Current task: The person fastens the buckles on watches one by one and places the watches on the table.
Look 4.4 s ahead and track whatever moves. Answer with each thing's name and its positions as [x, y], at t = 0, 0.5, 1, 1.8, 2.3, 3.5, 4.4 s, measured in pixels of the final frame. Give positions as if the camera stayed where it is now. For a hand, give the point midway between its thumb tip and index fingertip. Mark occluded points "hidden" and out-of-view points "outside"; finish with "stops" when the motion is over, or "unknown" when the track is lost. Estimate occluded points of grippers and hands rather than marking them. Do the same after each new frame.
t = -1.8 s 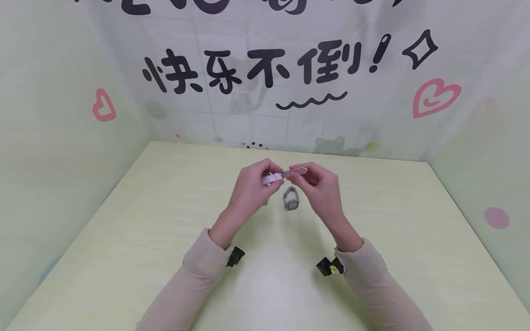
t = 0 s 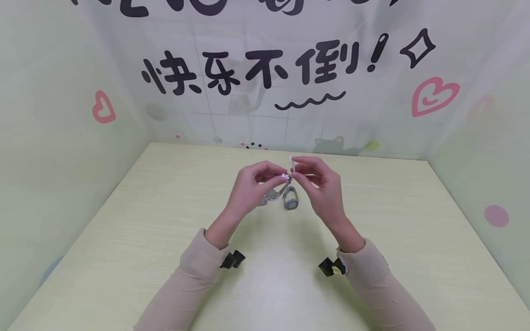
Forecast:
left hand: [278, 176] [275, 173] [274, 173] [274, 173] [276, 175] [276, 182] [273, 188]
right hand: [286, 166] [283, 171] [284, 175] [285, 177] [284, 179] [281, 181] [273, 190]

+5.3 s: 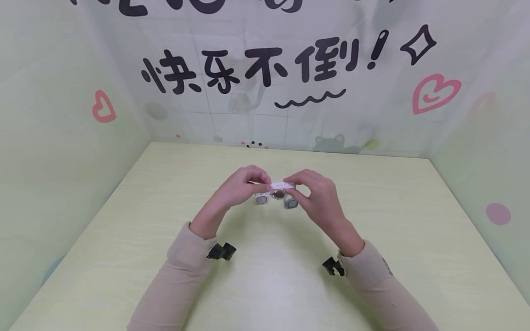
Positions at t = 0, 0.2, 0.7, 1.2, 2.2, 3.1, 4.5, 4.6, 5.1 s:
white wristwatch: [280, 190] [281, 190] [284, 188] [285, 189] [281, 188] [284, 191] [285, 176] [285, 176] [282, 172]
left hand: [262, 187] [263, 187] [269, 185] [272, 187] [272, 182] [275, 181] [269, 174] [269, 174] [267, 170]
right hand: [277, 187] [278, 187] [282, 182] [283, 179] [282, 183] [282, 181] [283, 174] [283, 174] [279, 169]

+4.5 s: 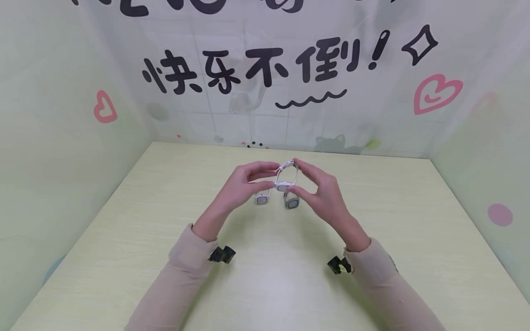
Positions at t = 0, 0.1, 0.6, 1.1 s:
right hand: [284, 174] [283, 174] [280, 170] [279, 164]

